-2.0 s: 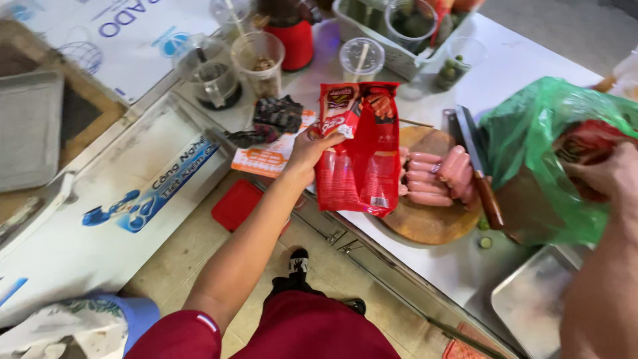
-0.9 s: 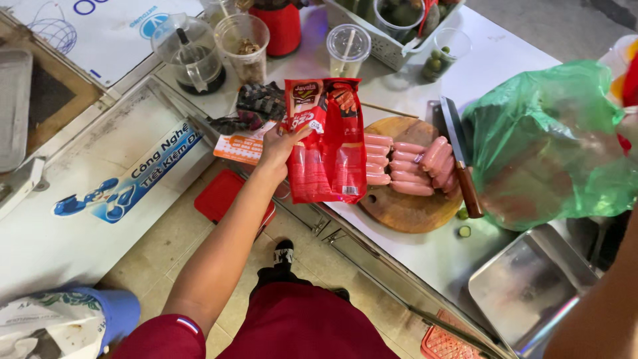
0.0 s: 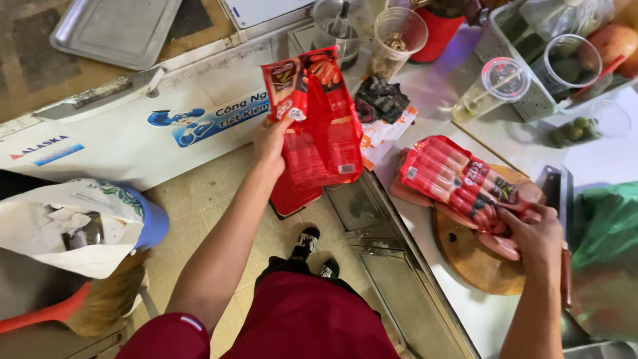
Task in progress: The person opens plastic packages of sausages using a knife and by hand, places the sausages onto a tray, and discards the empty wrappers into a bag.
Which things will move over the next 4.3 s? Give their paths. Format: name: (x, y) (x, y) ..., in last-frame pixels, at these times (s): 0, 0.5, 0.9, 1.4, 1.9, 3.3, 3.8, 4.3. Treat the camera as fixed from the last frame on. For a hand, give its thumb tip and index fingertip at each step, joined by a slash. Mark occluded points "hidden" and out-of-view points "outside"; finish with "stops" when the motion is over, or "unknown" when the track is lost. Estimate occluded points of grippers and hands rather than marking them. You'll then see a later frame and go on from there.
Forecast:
empty red sausage wrapper: (314, 120) (346, 130) (388, 143) (376, 165) (378, 163) (93, 226) stops
red sausage package: (467, 184) (593, 208) outside (477, 148) stops
left hand: (291, 118)/(289, 110) (330, 125)/(329, 113) (376, 132)/(378, 121) (364, 149)/(363, 142) (352, 146)/(355, 143) (56, 260)/(41, 255) (47, 265)/(13, 261) (227, 158)/(228, 147)
right hand: (501, 211)/(526, 204) (503, 220)/(511, 221) (499, 209)/(502, 208) (469, 189)/(468, 188) (424, 172)/(412, 158) (100, 214)/(98, 219) (91, 218)/(109, 206) (284, 137)/(289, 131)

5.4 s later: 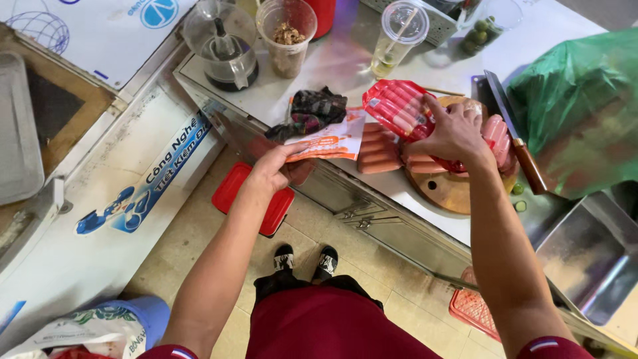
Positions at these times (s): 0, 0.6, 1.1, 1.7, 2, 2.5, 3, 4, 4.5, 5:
red sausage package: (411, 118) (412, 137) (412, 149) stops
orange and white paper bag: (327, 142) (369, 108) (508, 232) outside outside outside outside hidden hidden hidden
orange and white paper bag: hidden (437, 124) (476, 293) outside outside outside outside outside outside hidden
left hand: (302, 146)/(307, 148) (341, 147)/(351, 151) (460, 246)/(466, 243) outside outside outside outside outside outside outside
right hand: (405, 156)/(421, 94) (352, 150)/(374, 126) (478, 263)/(475, 248) outside outside outside outside outside outside outside

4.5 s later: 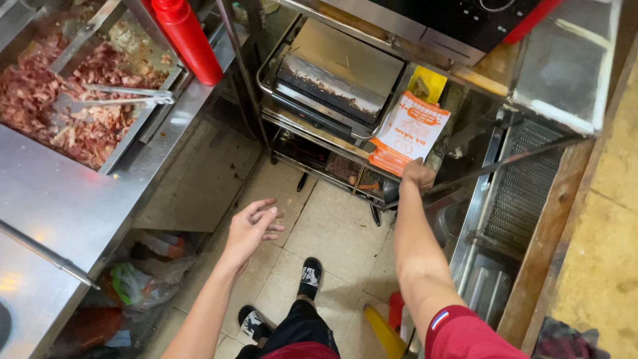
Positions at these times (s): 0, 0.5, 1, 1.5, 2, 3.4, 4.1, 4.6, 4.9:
left hand: (273, 211)/(274, 200) (33, 336)/(57, 321) outside outside unknown
right hand: (419, 156)/(416, 162) (111, 263)/(103, 260) outside outside unknown

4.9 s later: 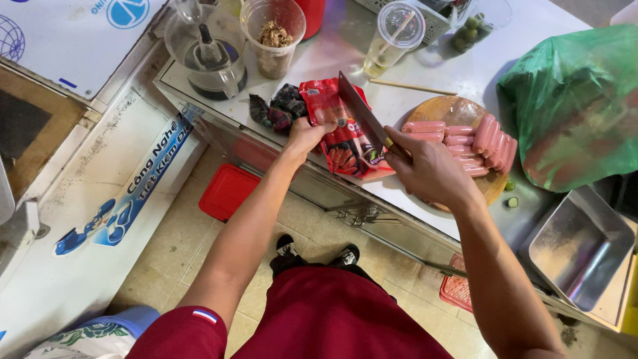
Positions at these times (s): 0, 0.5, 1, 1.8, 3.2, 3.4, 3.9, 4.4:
red sausage package: (344, 128) (341, 124) (343, 136) (343, 136) (382, 126) (381, 119) (382, 112) (373, 106)
cleaver with wooden handle: (369, 120) (392, 139) (486, 122) (493, 108) (491, 115) stops
lidded plastic cup with straw: (395, 38) (395, 38) (395, 38) outside outside stops
left hand: (334, 125)/(331, 124) (335, 119)/(331, 118) (395, 83)/(362, 43) (363, 7)/outside (396, 58)/(376, 92) (386, 49)/(376, 87) (403, 78)/(381, 40) (376, 86)/(370, 88)
right hand: (388, 156)/(387, 126) (422, 175)/(419, 148) (473, 167)/(489, 141) (491, 160)/(500, 133) (414, 77)/(402, 94) (416, 73)/(399, 91) (429, 72)/(407, 79) (401, 88)/(422, 68)

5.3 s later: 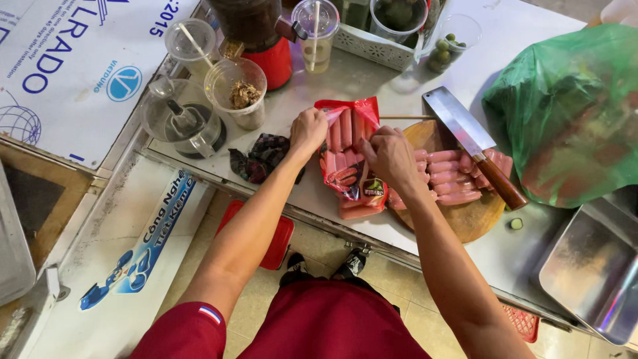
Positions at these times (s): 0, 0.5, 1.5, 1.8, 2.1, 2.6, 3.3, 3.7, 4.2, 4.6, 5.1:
red sausage package: (351, 152) (341, 136) (308, 130) (297, 124) (298, 125) (309, 127) (331, 103) (328, 109) (354, 123) (336, 119) (298, 75)
small bunch of pink sausages: (344, 130) (350, 109) (362, 126) stops
bunch of pink sausages: hidden hidden hidden hidden hidden hidden hidden hidden (369, 122) (362, 136) (378, 138)
left hand: (320, 109)/(321, 116) (332, 94)/(335, 111) (320, 89)/(318, 105) (277, 124)/(279, 127) (279, 123)/(269, 123) (270, 113)/(276, 127) (310, 87)/(312, 94) (306, 90)/(317, 96) (331, 117)/(327, 107) (301, 91)/(297, 90) (294, 45)/(292, 39)
right hand: (361, 141)/(370, 146) (338, 127)/(340, 113) (312, 121)/(313, 111) (307, 126)/(310, 112) (299, 115)/(303, 109) (311, 106)/(311, 113) (321, 157)/(321, 129) (324, 162)/(324, 145) (354, 118)/(356, 114) (378, 118)/(376, 128) (401, 127)/(401, 130)

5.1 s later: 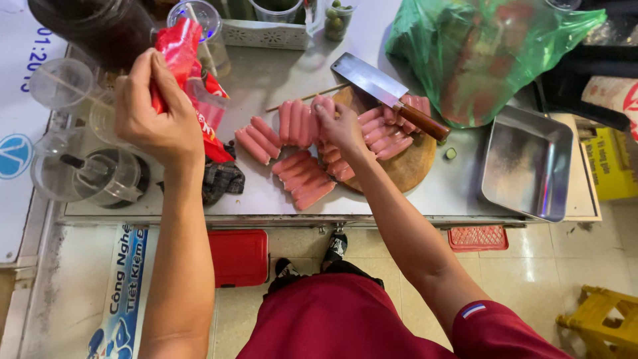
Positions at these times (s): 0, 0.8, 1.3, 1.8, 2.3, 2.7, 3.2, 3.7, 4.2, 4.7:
red sausage package: (189, 85) (466, 104) (543, 164) (517, 159) stops
red sausage package: hidden hidden hidden (548, 15) (510, 30) (526, 54) outside (255, 128) (239, 119) (232, 120)
cleaver with wooden handle: (384, 92) (384, 92) (384, 92) (384, 92) (384, 92) (384, 92) (384, 92) (365, 80) (335, 99) (304, 137)
green plastic bag: (483, 55) (483, 55) (483, 55) (473, 36) (473, 45) (470, 43) (447, 45) stops
bunch of pink sausages: (304, 122) (261, 116) (261, 116) (261, 116) (261, 116) (261, 116) (261, 116) hidden hidden hidden
left hand: (157, 57)/(153, 51) (380, 82)/(378, 75) (495, 78)/(491, 70) (564, 60)/(528, 68) (495, 76)/(476, 68) (506, 82)/(481, 47) (548, 26)/outside (246, 115)/(230, 112) (226, 112)/(196, 119) (221, 110)/(182, 123)
right hand: (317, 105)/(321, 108) (500, 149)/(538, 129) (561, 177)/(602, 175) (630, 49)/outside (523, 37)/(536, 2) (541, 71)/(550, 30) (617, 7)/outside (371, 106)/(380, 75) (354, 128)/(350, 112) (326, 165)/(313, 139)

